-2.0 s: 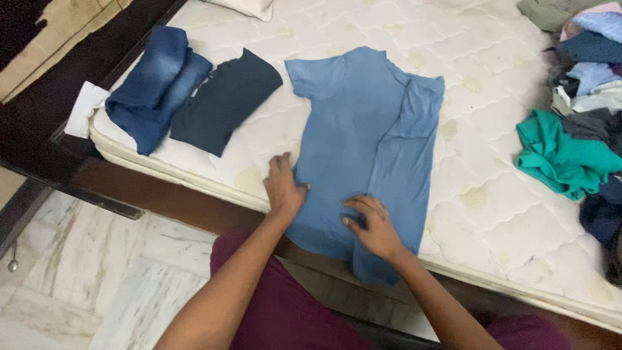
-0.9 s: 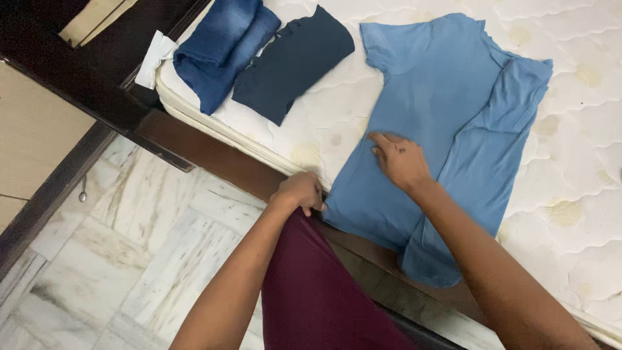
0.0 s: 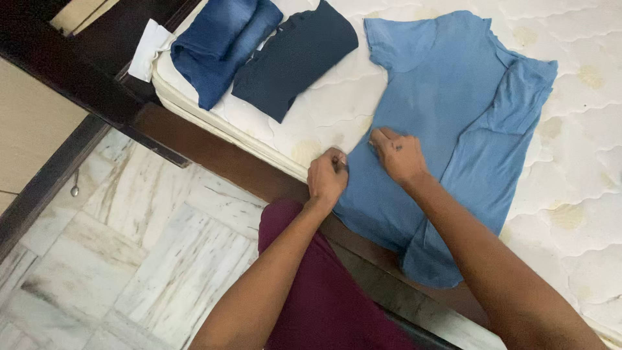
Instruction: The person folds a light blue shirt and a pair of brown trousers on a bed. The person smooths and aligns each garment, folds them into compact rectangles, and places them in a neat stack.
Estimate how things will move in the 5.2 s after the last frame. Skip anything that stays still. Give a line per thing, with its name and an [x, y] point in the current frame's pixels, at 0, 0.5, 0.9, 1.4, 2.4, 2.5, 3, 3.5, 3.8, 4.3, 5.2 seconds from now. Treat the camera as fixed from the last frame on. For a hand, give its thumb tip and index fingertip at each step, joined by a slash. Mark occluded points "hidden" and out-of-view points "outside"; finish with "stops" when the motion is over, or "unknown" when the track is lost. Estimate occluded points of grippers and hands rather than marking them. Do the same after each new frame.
light blue T-shirt: [447, 146] [450, 149] [454, 153] [452, 154] [464, 171] [466, 173] [486, 174] [475, 182] [479, 180] [484, 178] [471, 165]
left hand: [341, 166]/[344, 163] [344, 156]/[338, 161] [372, 158]/[360, 144] [371, 160]/[359, 151] [441, 296]/[453, 263] [433, 279]/[428, 263] [418, 322]/[414, 292] [394, 241]/[381, 231] [378, 235]/[372, 231] [388, 241]/[378, 231] [376, 236]/[372, 223]
right hand: [377, 141]/[376, 140] [375, 143]/[374, 120] [380, 93]/[377, 74] [406, 66]/[433, 35] [491, 129]/[540, 96] [488, 141]/[519, 119] [437, 222]/[478, 195] [441, 243]/[450, 223] [459, 252]/[465, 230] [429, 200]/[412, 187] [461, 199]/[498, 172]

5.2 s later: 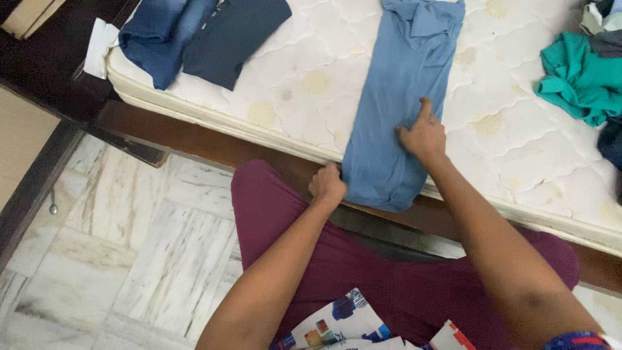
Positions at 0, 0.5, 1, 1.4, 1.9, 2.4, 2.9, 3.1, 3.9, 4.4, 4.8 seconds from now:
light blue T-shirt: [401, 97] [410, 101] [405, 100] [406, 94] [404, 98] [405, 98] [406, 96] [407, 94] [405, 93] [408, 90] [410, 88]
left hand: [340, 182]/[334, 172] [363, 161]/[356, 136] [348, 165]/[338, 164] [348, 172]/[340, 160] [357, 177]/[349, 171] [344, 174]/[334, 173] [367, 166]/[363, 126] [368, 166]/[369, 119] [364, 168]/[376, 106] [391, 172]/[397, 109] [391, 180]/[409, 120]
right hand: [401, 130]/[424, 98] [391, 162]/[394, 146] [391, 179]/[392, 172] [391, 181]/[393, 164] [389, 187]/[395, 161] [406, 148]/[418, 142] [419, 123]/[416, 128] [412, 118]/[416, 121] [406, 116]/[411, 111] [411, 140]/[423, 118] [402, 169]/[400, 162]

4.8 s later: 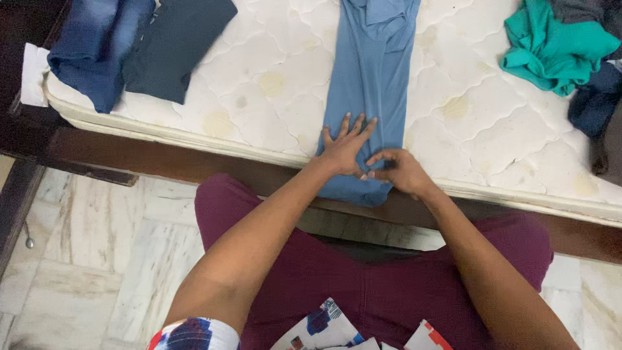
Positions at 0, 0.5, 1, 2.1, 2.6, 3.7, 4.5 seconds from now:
light blue T-shirt: [369, 87] [368, 99] [368, 96] [363, 105] [363, 107] [371, 107] [366, 112]
left hand: [362, 185]/[374, 120] [346, 173]/[334, 115] [347, 163]/[325, 116] [347, 126]/[335, 85] [351, 133]/[344, 72] [357, 109]/[328, 67] [343, 140]/[320, 113]
right hand: [370, 175]/[368, 166] [375, 203]/[372, 200] [388, 154]/[391, 156] [377, 130]/[388, 120] [371, 64]/[368, 52] [421, 52]/[453, 42] [376, 130]/[404, 107]

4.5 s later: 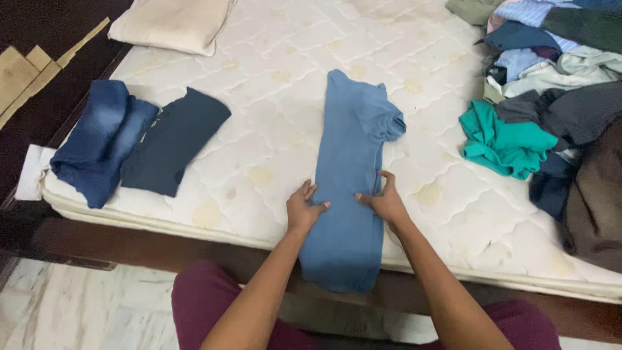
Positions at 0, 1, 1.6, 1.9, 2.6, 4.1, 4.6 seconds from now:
left hand: [328, 206]/[306, 181] [320, 262]/[300, 246] [322, 271]/[312, 247] [316, 278]/[298, 261] [328, 242]/[313, 227] [344, 207]/[345, 192] [360, 174]/[359, 159]
right hand: [358, 197]/[381, 175] [359, 262]/[376, 216] [370, 274]/[375, 227] [374, 254]/[387, 227] [365, 235]/[380, 242] [403, 130]/[407, 126] [393, 131]/[397, 125]

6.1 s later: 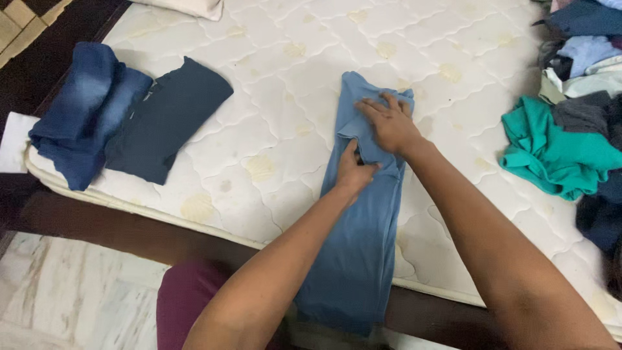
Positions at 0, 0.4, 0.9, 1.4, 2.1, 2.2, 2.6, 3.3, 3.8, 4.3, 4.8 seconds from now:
light blue T-shirt: [365, 199] [360, 209] [363, 205] [357, 207] [361, 203] [360, 203] [365, 164] [363, 179] [360, 178] [361, 189] [360, 201]
left hand: [377, 169]/[357, 143] [349, 162]/[338, 140] [347, 164]/[340, 143] [343, 156]/[321, 138] [358, 134]/[339, 120] [357, 127]/[341, 112] [361, 73]/[347, 36] [342, 133]/[317, 108] [343, 187]/[311, 155] [343, 261]/[317, 213] [322, 290]/[345, 252]
right hand: [376, 125]/[359, 107] [377, 108]/[368, 98] [357, 149]/[363, 125] [385, 153]/[410, 131] [383, 124]/[396, 99] [388, 121]/[390, 101] [399, 61]/[409, 33] [368, 132]/[382, 97] [367, 175]/[403, 135] [370, 262]/[368, 231] [402, 320]/[366, 294]

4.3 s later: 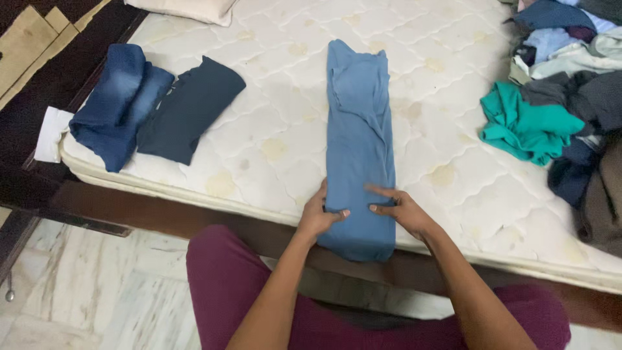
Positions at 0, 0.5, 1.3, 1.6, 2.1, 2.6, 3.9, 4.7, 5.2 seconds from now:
light blue T-shirt: [361, 152] [360, 160] [361, 160] [360, 160] [359, 141] [357, 130] stops
left hand: [349, 213]/[325, 177] [332, 240]/[350, 206] [334, 258]/[349, 236] [315, 238]/[342, 221] [338, 187]/[336, 187] [332, 181]/[328, 173] [333, 147]/[327, 132] [345, 191]/[349, 158] [342, 206]/[343, 171]
right hand: [371, 210]/[369, 188] [401, 258]/[370, 240] [400, 254]/[378, 230] [410, 236]/[381, 216] [398, 186]/[393, 186] [385, 172]/[387, 158] [392, 149]/[396, 141] [371, 190]/[359, 159] [375, 203]/[356, 182]

